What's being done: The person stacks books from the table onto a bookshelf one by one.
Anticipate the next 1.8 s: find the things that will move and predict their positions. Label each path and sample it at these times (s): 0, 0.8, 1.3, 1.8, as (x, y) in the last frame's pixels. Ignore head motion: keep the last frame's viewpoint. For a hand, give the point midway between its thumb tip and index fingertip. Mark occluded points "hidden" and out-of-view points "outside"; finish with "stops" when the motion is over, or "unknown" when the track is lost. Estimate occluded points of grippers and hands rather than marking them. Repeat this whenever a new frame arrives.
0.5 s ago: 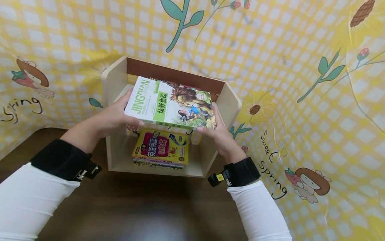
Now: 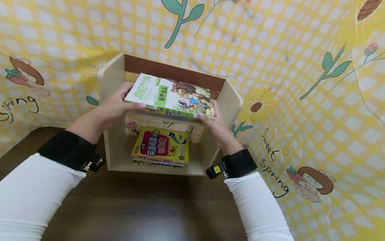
green and white books with lion cover: (171, 96) (173, 89) (173, 87) hidden
left hand: (139, 94) (144, 85) (147, 84) unknown
right hand: (201, 105) (199, 98) (200, 96) unknown

